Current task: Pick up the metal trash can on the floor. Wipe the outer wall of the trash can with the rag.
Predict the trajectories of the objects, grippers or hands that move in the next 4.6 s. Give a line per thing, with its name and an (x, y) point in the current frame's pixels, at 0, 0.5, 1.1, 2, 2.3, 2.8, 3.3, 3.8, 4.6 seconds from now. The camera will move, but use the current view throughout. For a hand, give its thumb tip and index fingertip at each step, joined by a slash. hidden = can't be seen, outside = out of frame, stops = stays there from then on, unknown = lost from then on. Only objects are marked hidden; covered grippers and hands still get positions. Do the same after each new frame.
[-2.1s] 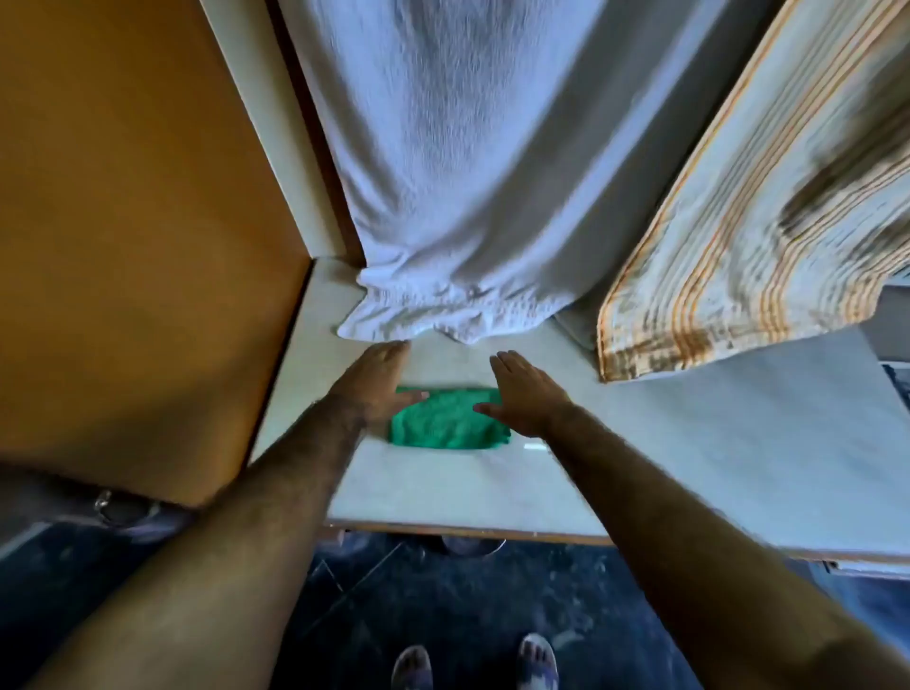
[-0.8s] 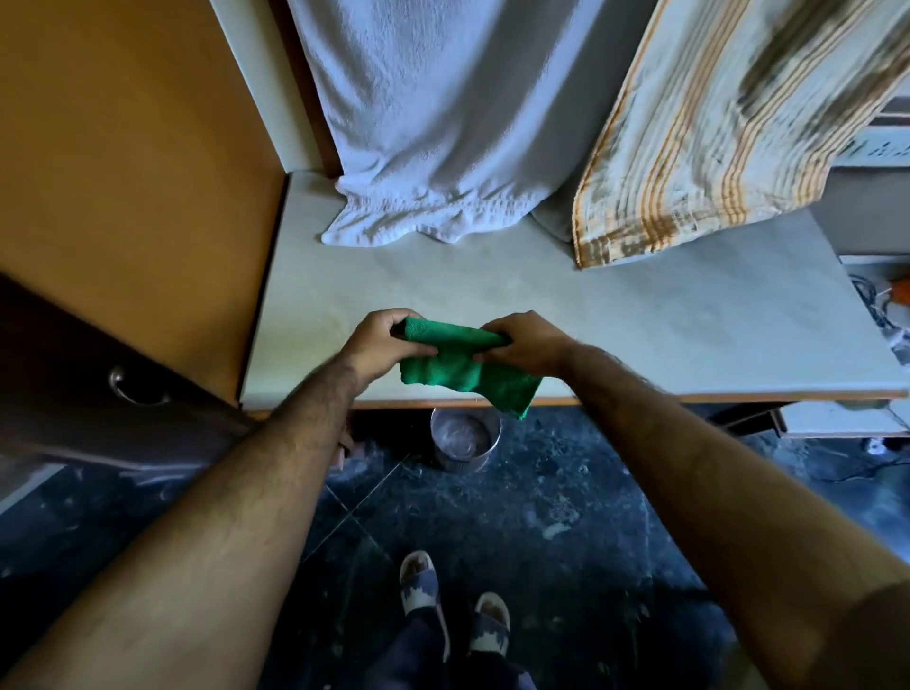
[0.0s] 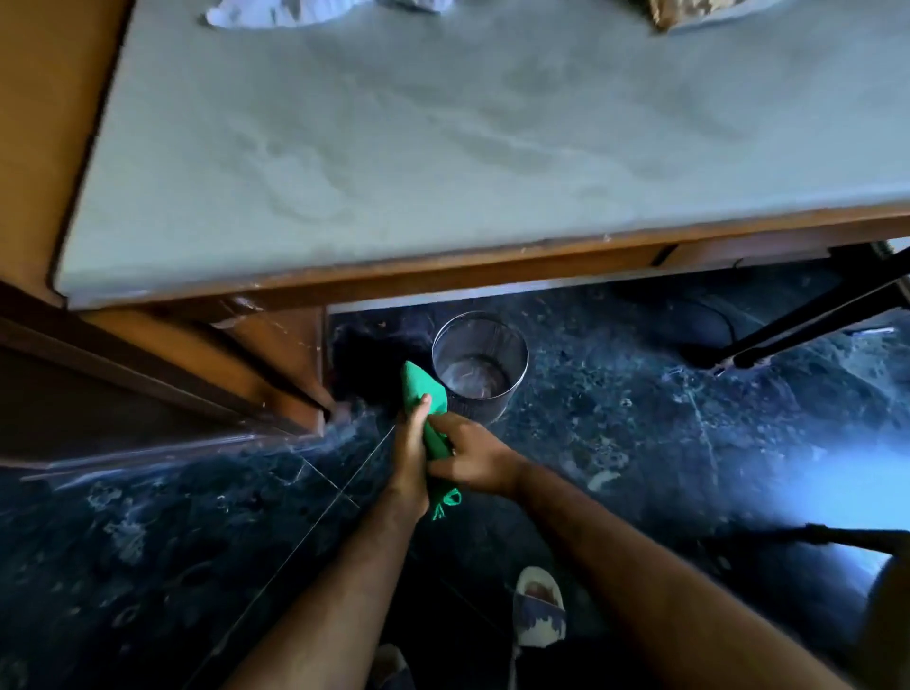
green rag: (431, 427) (404, 407) (469, 372) (434, 411) (483, 371) (431, 395) (469, 394) (477, 366) (491, 373)
perforated metal trash can: (479, 367) (473, 382) (460, 405) (475, 424) (466, 411) (475, 419) (473, 418) (467, 405) (467, 418)
left hand: (428, 402)/(441, 404) (401, 387)/(404, 384) (475, 371)/(457, 348) (436, 398)/(430, 390) (491, 355)/(490, 346) (434, 386)/(422, 380) (470, 394)/(464, 372) (483, 350)/(480, 348) (494, 364)/(493, 356)
right hand: (439, 460)/(433, 440) (444, 405)/(448, 393) (481, 395)/(483, 405) (502, 416)/(499, 413) (485, 406)/(484, 404) (493, 394)/(492, 393) (490, 399)/(491, 397) (478, 409)/(477, 405) (481, 413)/(482, 411)

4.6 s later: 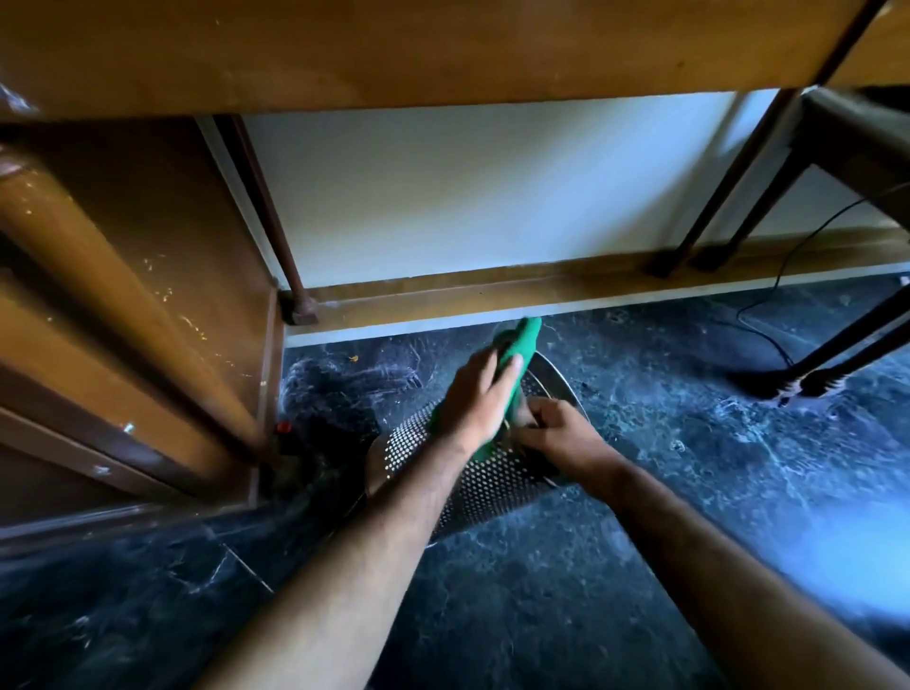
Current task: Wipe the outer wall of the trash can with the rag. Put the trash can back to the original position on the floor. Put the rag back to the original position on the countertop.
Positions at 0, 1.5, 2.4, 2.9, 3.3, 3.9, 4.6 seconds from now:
green rag: (512, 373) (469, 420) (437, 375) (409, 383) (433, 359) (565, 273) hidden
perforated metal trash can: (478, 447) (495, 451) (515, 405) (501, 406) stops
left hand: (516, 355)/(510, 354) (480, 414)/(474, 386) (417, 347)/(432, 357) (376, 350)/(408, 357) (388, 330)/(437, 330) (479, 205)/(525, 276) unknown
right hand: (501, 437)/(502, 433) (505, 400)/(509, 401) (491, 424)/(485, 416) (470, 432)/(460, 432) (473, 468)/(483, 348) (684, 294)/(609, 257) unknown

